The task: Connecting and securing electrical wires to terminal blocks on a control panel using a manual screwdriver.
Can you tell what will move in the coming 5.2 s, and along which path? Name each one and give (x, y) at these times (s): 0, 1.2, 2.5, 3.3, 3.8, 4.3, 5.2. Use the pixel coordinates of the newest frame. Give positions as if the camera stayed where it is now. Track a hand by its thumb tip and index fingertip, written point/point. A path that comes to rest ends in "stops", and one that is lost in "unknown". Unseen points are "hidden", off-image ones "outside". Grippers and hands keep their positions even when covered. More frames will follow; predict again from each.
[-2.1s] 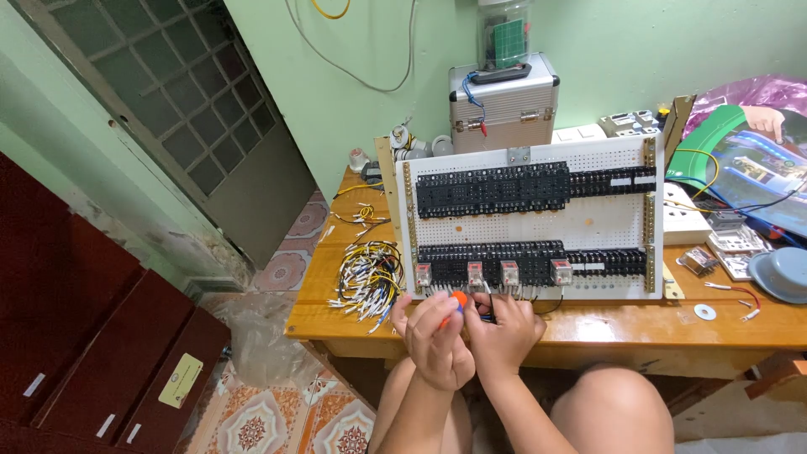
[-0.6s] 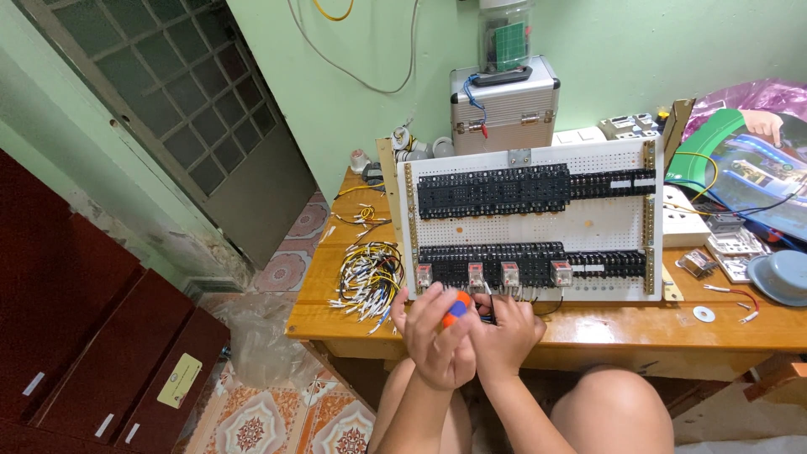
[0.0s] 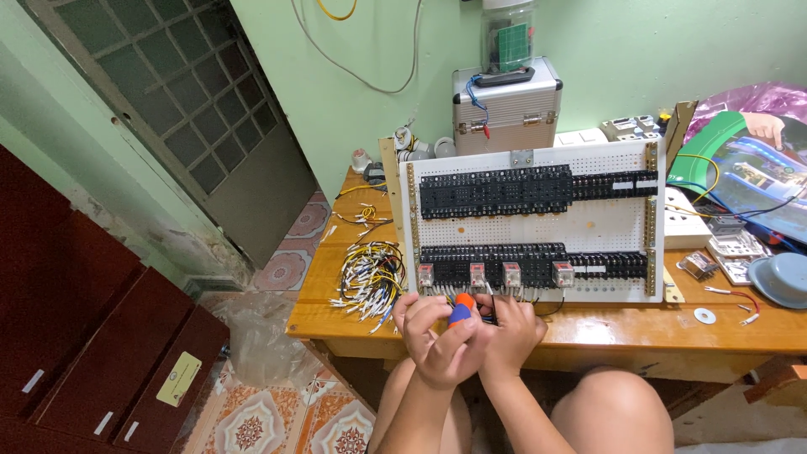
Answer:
orange and blue screwdriver: (464, 304) (472, 311) (488, 319) (531, 311) (576, 313) (539, 324) (539, 307)
black wire with white ferrules: (490, 313) (507, 322) (510, 323) (515, 320) hidden hidden hidden
left hand: (477, 320)/(474, 322) (484, 343)/(489, 337) (489, 353)/(477, 349) (544, 343)/(549, 342) (590, 338)/(610, 319) (541, 350)/(558, 326) (552, 351)/(562, 325)
right hand: (473, 306)/(478, 300) (534, 300)/(530, 305) (535, 304)/(532, 311) (537, 299)/(533, 305) (530, 303)/(530, 301) (530, 307)/(533, 309) (534, 311)/(533, 311)

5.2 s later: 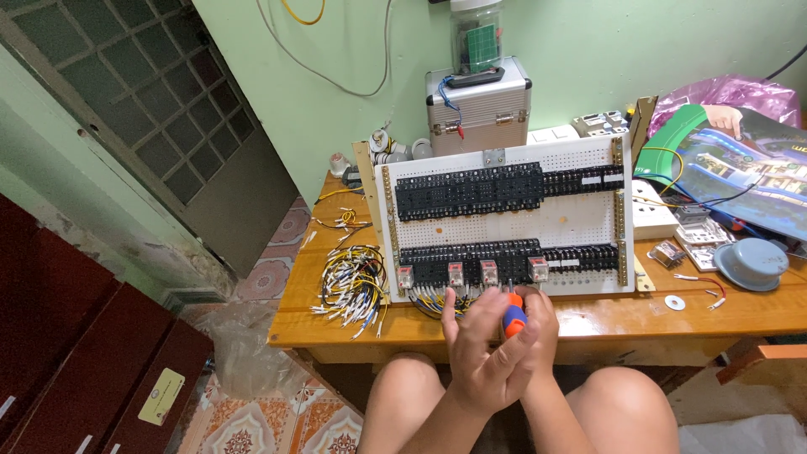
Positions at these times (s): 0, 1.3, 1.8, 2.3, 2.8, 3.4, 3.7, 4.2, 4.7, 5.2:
orange and blue screwdriver: (514, 306) (346, 307) (351, 311) (349, 306) (358, 320) (351, 330) (377, 352) (401, 341) (423, 346) (410, 302)
black wire with white ferrules: hidden hidden hidden hidden (340, 272) (344, 282) (391, 327) (457, 313) (498, 335) (493, 335)
left hand: (528, 350)/(537, 324) (357, 300)/(354, 285) (362, 301)/(361, 299) (356, 303)/(363, 299) (324, 273)/(327, 268) (320, 277)/(323, 261) (366, 295)/(372, 273) (432, 308)/(437, 285) (467, 315)/(456, 307) (426, 314)/(426, 272)
right hand: (514, 309)/(513, 309) (491, 308)/(511, 294) (493, 305)/(511, 298) (495, 304)/(509, 300) (495, 303)/(509, 299) (499, 302)/(513, 298) (488, 310)/(489, 312) (467, 320)/(461, 323) (466, 334)/(465, 311) (461, 328)/(464, 321)

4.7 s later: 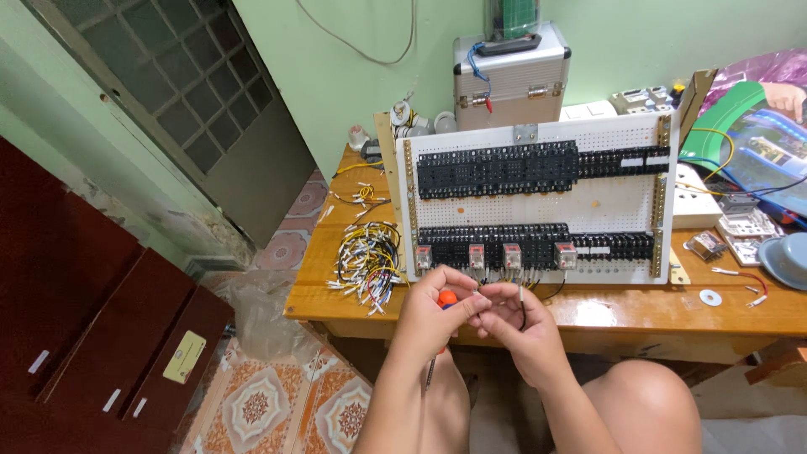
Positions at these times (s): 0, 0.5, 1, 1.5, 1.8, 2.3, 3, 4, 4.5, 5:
orange and blue screwdriver: (439, 328) (427, 283) (433, 287) (447, 289) (440, 288) (442, 285) (444, 283) (437, 286) stops
black wire with white ferrules: (517, 320) (511, 320) (485, 313) (480, 304) (480, 302) (481, 301) (480, 300) (470, 298) stops
left hand: (486, 299)/(475, 290) (444, 296)/(446, 252) (430, 293)/(426, 286) (461, 305)/(467, 301) (439, 310)/(457, 290) (453, 303)/(456, 287) (446, 297)/(438, 262) (441, 295)/(439, 274) (447, 297)/(443, 284) (444, 293)/(433, 282)
right hand: (484, 317)/(483, 294) (478, 311)/(482, 304) (459, 302)/(462, 301) (462, 297)/(462, 296) (463, 299)/(462, 295) (464, 300)/(463, 295) (467, 301)/(464, 296) (455, 295)/(454, 290) stops

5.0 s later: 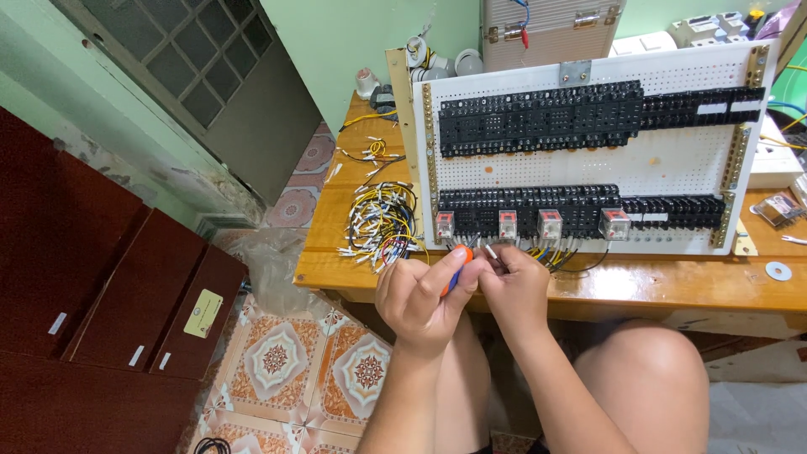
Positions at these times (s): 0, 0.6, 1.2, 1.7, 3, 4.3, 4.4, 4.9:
orange and blue screwdriver: (463, 259) (443, 260) (449, 261) (454, 261) (485, 267) (474, 266) (474, 277) (477, 271)
left hand: (475, 266)/(462, 253) (459, 277)/(448, 268) (462, 275)/(454, 269) (468, 273)/(459, 268) (508, 300)/(506, 294) (476, 293)/(478, 300) (468, 313)/(471, 294) (470, 308)/(462, 296)

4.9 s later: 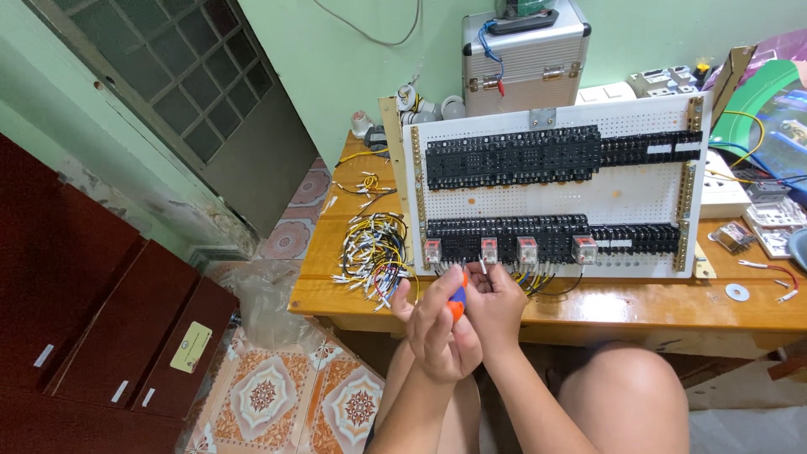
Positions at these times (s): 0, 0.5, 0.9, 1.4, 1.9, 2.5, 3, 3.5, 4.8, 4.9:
orange and blue screwdriver: (459, 288) (459, 294) (464, 287) (458, 280) (466, 301) (498, 314) (501, 315) (522, 309) (593, 289) (587, 283)
black wire with white ferrules: (484, 280) (484, 280) (485, 280) (498, 307) (509, 300) (513, 299) (515, 300) (513, 298) stops
left hand: (454, 323)/(446, 309) (456, 325)/(467, 300) (455, 319)/(456, 302) (461, 304)/(464, 294) (471, 330)/(472, 333) (510, 351)/(511, 354) (510, 349)/(513, 353) (534, 352)/(518, 349) (614, 320)/(639, 325) (603, 317)/(635, 317)
right hand: (462, 272)/(467, 276) (467, 277)/(466, 274) (467, 275)/(466, 277) (535, 285)/(520, 284) (549, 281)/(550, 279) (554, 283)/(554, 276) (559, 283)/(557, 274) (553, 273)/(566, 277) (585, 287)/(576, 278) (581, 286)/(574, 279)

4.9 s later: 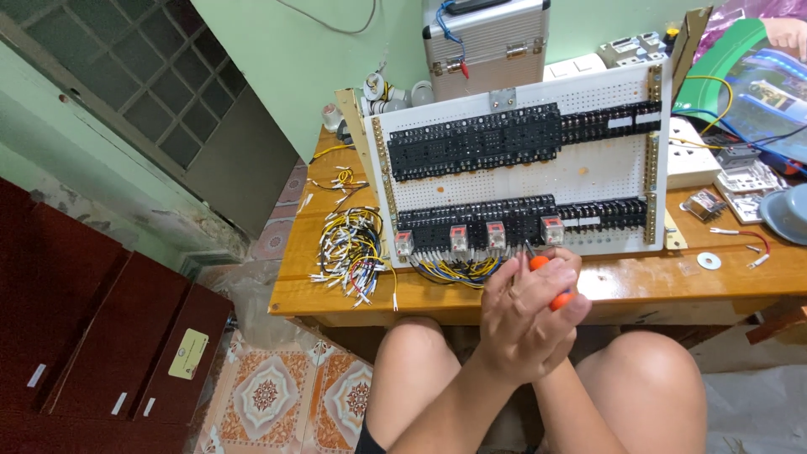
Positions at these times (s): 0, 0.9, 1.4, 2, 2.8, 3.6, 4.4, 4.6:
orange and blue screwdriver: (541, 267) (525, 276) (530, 277) (538, 304) (337, 278) (352, 273) (327, 290) (373, 336)
yellow wire with white ferrules: (393, 274) (393, 274) (393, 274) (393, 274) (385, 266) (391, 273) (340, 213) (376, 254)
left hand: (560, 300)/(586, 299) (543, 329)/(568, 312) (552, 333)/(559, 301) (553, 364)/(579, 364) (350, 266)/(353, 275) (363, 267)/(366, 261) (326, 243)/(323, 244) (367, 280)/(366, 285)
right hand: (548, 268)/(542, 261) (525, 262)/(521, 262) (524, 256)/(538, 253) (521, 262)/(531, 250) (499, 269)/(526, 246) (495, 270)/(517, 249) (498, 270)/(508, 257) (464, 297)/(469, 277)

